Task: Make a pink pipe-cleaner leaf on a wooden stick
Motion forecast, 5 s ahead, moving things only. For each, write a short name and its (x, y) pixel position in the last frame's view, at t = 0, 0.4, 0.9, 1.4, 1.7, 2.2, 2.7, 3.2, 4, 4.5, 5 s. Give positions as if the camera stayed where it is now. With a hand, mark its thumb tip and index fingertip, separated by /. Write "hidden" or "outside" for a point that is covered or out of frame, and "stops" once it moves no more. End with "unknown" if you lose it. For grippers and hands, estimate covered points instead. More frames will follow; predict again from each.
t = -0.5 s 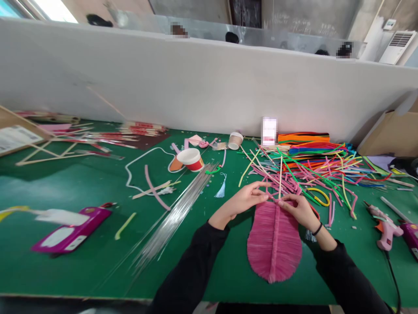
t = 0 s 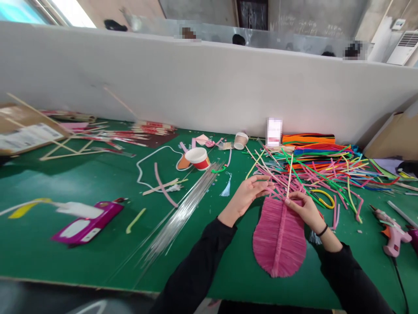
pink pipe-cleaner leaf on wooden stick: (280, 235) (287, 192) (284, 195) (290, 223) (292, 222) (289, 216) (288, 218) (294, 222) (295, 219) (291, 221) (290, 218)
left hand: (269, 183)/(269, 180) (269, 181)/(269, 176) (266, 185)/(274, 173) (278, 202)/(287, 189) (282, 207)/(286, 193) (284, 207)/(284, 191) (283, 204)/(283, 191) (285, 214)/(289, 197) (283, 197)/(285, 190) (284, 197)/(283, 186) (282, 194)/(278, 182)
right hand: (286, 201)/(286, 200) (310, 187)/(307, 182) (290, 209)/(288, 187) (294, 180)/(295, 184) (290, 180)/(286, 181) (283, 189)/(276, 177) (282, 188)/(275, 179) (281, 191)/(283, 187) (289, 180)/(291, 176) (287, 179)/(288, 175) (292, 177)/(287, 169)

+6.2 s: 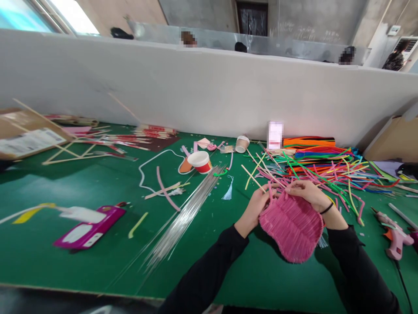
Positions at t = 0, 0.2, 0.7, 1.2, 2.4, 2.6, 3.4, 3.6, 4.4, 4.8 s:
pink pipe-cleaner leaf on wooden stick: (292, 225) (293, 226) (295, 227) (292, 237) (292, 235) (291, 235) (292, 236) (292, 234) (295, 237) (295, 237)
left hand: (279, 190)/(280, 184) (277, 188)/(279, 186) (282, 195)/(280, 189) (281, 197)/(278, 192) (282, 199)/(277, 194) (280, 200)/(277, 195) (282, 200)/(278, 192) (284, 199)/(279, 191) (284, 204)/(279, 193) (283, 206)/(279, 196)
right hand: (285, 191)/(286, 191) (287, 189)/(288, 189) (290, 189)/(292, 192) (287, 194)/(292, 200) (289, 192)/(295, 200) (288, 192)/(294, 201) (289, 193)/(295, 201) (290, 192)/(295, 200) (299, 161)/(299, 171) (287, 154)/(289, 155)

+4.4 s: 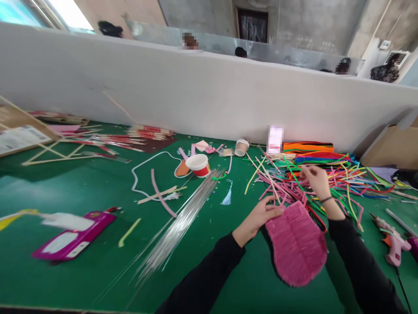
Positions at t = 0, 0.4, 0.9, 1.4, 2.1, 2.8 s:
pink pipe-cleaner leaf on wooden stick: (297, 243) (297, 244) (298, 243) (299, 243) (280, 197) (278, 195)
long pink pipe cleaner: hidden hidden (299, 145) (335, 123) (320, 201) (298, 214)
left hand: (286, 210)/(280, 198) (285, 212)/(280, 201) (287, 212)/(281, 201) (287, 211)/(282, 202) (277, 187)/(276, 177) (272, 178)/(272, 175)
right hand: (300, 166)/(299, 176) (287, 159)/(288, 159) (298, 137)/(299, 138) (358, 99)/(356, 105) (351, 176)/(343, 177) (309, 184)/(314, 174)

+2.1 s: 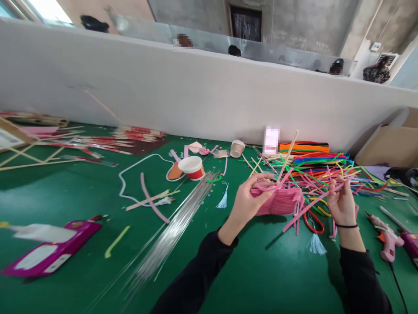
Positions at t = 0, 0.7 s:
long pink pipe cleaner: (317, 201) (296, 214)
left hand: (274, 188)/(274, 178) (269, 179)/(270, 176)
right hand: (347, 176)/(339, 177) (307, 184)/(311, 174)

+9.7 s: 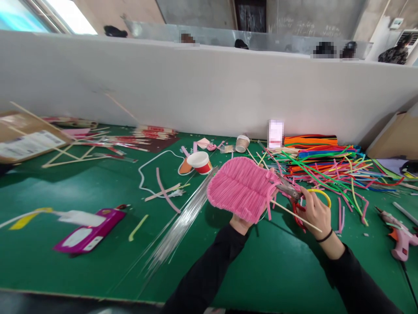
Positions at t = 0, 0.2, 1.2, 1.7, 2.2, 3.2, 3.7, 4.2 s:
pink pipe-cleaner leaf on wooden stick: hidden (242, 188) (245, 184) (245, 180) (249, 181) (249, 184) (248, 184) (246, 183)
red and yellow handled scissors: (298, 194) (297, 194) (302, 190) (330, 197) (289, 224) (282, 230) stops
right hand: (298, 201)/(300, 188) (298, 200)/(299, 189) (297, 188)/(306, 189) (318, 208)/(330, 199) (280, 232)/(296, 224) (270, 241)/(286, 230) (274, 233)/(286, 228) (278, 227)/(288, 229)

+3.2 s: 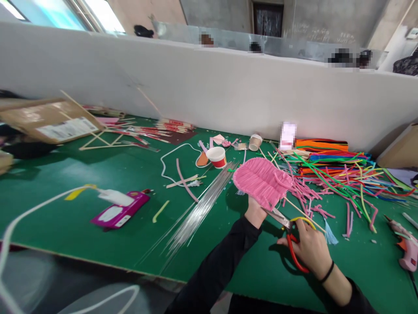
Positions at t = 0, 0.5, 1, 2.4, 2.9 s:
red and yellow handled scissors: (291, 228) (290, 226) (290, 225) (289, 219) (287, 222)
right hand: (280, 236)/(295, 228) (284, 229)/(295, 227) (287, 224)/(296, 227) (275, 240)/(293, 221) (277, 231)/(292, 225)

